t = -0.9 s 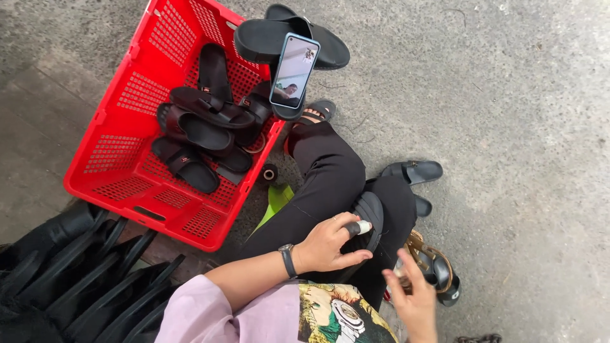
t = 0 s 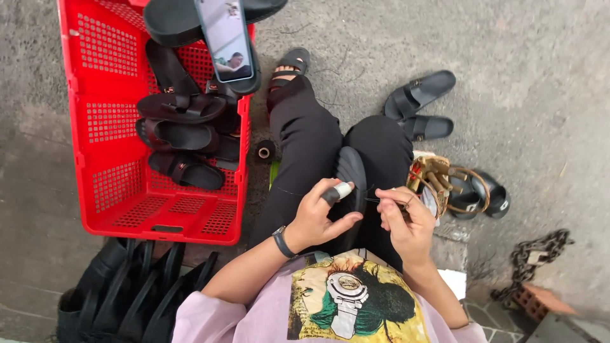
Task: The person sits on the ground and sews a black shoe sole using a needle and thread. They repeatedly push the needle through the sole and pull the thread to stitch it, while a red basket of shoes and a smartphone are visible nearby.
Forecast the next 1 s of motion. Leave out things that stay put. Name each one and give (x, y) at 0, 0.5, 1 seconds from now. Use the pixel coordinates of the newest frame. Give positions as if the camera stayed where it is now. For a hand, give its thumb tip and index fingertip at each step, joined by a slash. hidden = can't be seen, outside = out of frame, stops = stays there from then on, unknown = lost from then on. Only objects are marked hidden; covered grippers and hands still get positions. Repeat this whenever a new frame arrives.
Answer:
stitching needle with wooden handle: (393, 204) (404, 218) (418, 216)
thin black thread: (370, 193) (377, 199) (384, 190)
left hand: (362, 215)/(350, 184) (366, 208)/(357, 178) (362, 210)/(356, 198)
right hand: (385, 200)/(379, 193) (386, 224)/(383, 189) (397, 206)/(387, 199)

